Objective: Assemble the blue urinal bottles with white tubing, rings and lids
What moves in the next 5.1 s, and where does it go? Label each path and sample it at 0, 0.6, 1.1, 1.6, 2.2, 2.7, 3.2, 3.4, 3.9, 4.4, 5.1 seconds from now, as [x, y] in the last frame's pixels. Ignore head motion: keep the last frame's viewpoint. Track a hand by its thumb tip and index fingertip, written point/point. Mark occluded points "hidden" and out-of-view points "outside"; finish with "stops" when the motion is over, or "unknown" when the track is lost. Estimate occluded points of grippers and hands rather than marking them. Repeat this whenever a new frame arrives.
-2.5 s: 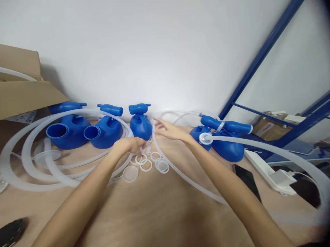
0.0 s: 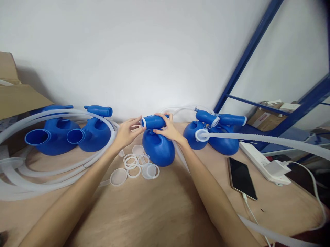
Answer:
white plastic ring: [144, 123] [146, 124] [143, 124] [147, 127] [153, 137] [151, 137] [150, 137] [150, 138] [147, 135] [147, 133] [148, 132]
white plastic ring: [130, 161] [130, 161] [130, 163] [132, 146] [133, 125] [137, 131] [136, 133] [137, 133] [136, 132] [133, 128] [135, 126]
left hand: [147, 127]/[144, 116] [148, 128]/[146, 117] [129, 167]/[134, 156] [132, 171]/[137, 162] [137, 128]/[136, 121] [146, 135]/[142, 130] [145, 135]/[146, 127] [146, 136]/[147, 126] [151, 142]/[153, 123] [143, 137]/[137, 120] [130, 169]/[132, 155]
right hand: [154, 131]/[155, 115] [155, 132]/[154, 115] [153, 132]/[159, 114] [157, 132]/[157, 114] [159, 139]/[153, 119] [156, 140]/[151, 121] [157, 139]/[152, 121] [157, 139]/[153, 121] [158, 139]/[154, 119] [156, 133]/[159, 113] [157, 132]/[162, 111]

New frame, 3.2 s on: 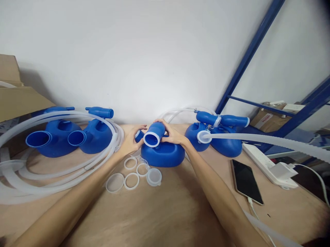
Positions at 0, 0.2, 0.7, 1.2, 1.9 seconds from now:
blue urinal bottle: [163, 150] [163, 150] [163, 149] [160, 145] [161, 143]
left hand: [147, 137]/[147, 129] [147, 138]/[148, 128] [152, 144]/[154, 124] [144, 140]/[138, 122] [131, 171]/[133, 157]
right hand: [159, 142]/[154, 123] [159, 142]/[154, 123] [159, 141]/[156, 121] [158, 135]/[160, 114] [158, 134]/[164, 112]

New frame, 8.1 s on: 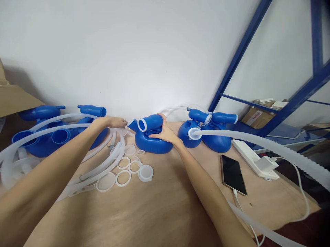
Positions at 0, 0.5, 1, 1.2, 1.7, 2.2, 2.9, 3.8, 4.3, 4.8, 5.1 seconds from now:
white plastic ring: [142, 125] [144, 118] [149, 124] stops
white corrugated tube with cap: [49, 132] [43, 122] [45, 132] [46, 133] [51, 131] [55, 129] [44, 128] [48, 130] [52, 129] stops
left hand: [125, 126]/[128, 126] [120, 122]/[121, 113] [131, 125]/[133, 115] [139, 129]/[133, 116] [139, 126]/[136, 115] [138, 125]/[133, 115] [141, 123]/[144, 123] [139, 126]/[141, 126] [139, 128]/[139, 128] stops
right hand: [149, 137]/[158, 111] [158, 124]/[157, 112] [164, 118]/[160, 112] stops

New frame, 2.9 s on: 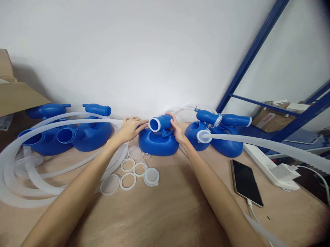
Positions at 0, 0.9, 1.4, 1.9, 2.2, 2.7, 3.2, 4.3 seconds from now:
white corrugated tube with cap: [49, 127] [53, 128] [58, 128] [58, 127] [56, 128] [53, 128] [45, 129] [42, 128]
left hand: [147, 124]/[150, 123] [144, 127]/[147, 127] [145, 128]/[144, 129] [146, 127]/[144, 129] [146, 128]/[144, 128] [143, 127]/[146, 127] [144, 126]/[146, 126] [160, 134]/[163, 128]
right hand: [170, 118]/[165, 114] [172, 117]/[167, 114] [172, 118]/[166, 114] [171, 118]/[167, 114] [171, 118]/[167, 114] [171, 118]/[167, 114] [169, 120]/[166, 114] [161, 126]/[159, 111]

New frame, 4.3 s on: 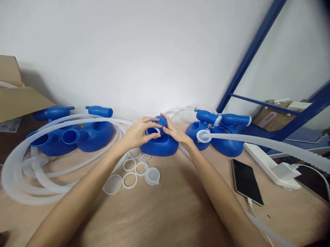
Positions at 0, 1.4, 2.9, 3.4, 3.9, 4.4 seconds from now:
blue urinal bottle: [159, 142] [177, 105] [164, 131] [163, 132] [163, 131] [153, 133]
white plastic ring: [153, 131] [206, 93] [168, 116] [164, 118] [164, 118] [153, 119]
white plastic ring: hidden [183, 67] [151, 109] [151, 111] [148, 110] [137, 110]
white corrugated tube with cap: [49, 130] [44, 69] hidden [56, 143] stops
left hand: [160, 134]/[163, 128] [125, 148]/[117, 140] unknown
right hand: [161, 127]/[158, 112] [192, 98]/[210, 94] [165, 121]/[176, 108] [162, 126]/[176, 107] [162, 126]/[173, 105] [153, 127]/[165, 105]

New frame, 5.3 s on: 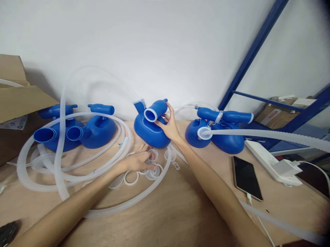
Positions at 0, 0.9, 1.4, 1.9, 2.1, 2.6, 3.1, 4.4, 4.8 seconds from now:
blue urinal bottle: [152, 128] [153, 138] [153, 141] [152, 141] [152, 144] [153, 144] [153, 146] [153, 141] [153, 142]
white plastic ring: [150, 115] [140, 125] [139, 124] [137, 124] [136, 126] [140, 126] [140, 128] [141, 120] [139, 119]
translucent lid with strap: [153, 156] [124, 124] [135, 126] [135, 125] [135, 126] [140, 126] [139, 128] [139, 120] [138, 119]
left hand: [157, 168]/[152, 160] [127, 126]/[129, 119] [146, 132]/[138, 119] [143, 130]/[136, 117] [145, 128]/[138, 115] [148, 135]/[144, 113] [147, 132]/[145, 117] [145, 133]/[143, 136] [144, 127]/[144, 131]
right hand: [153, 121]/[166, 102] [150, 132]/[159, 109] [146, 132]/[157, 111] [146, 132]/[157, 112] [144, 133]/[153, 114] [145, 133]/[153, 114] [144, 134]/[152, 116] [147, 128]/[160, 114] [147, 128]/[159, 114]

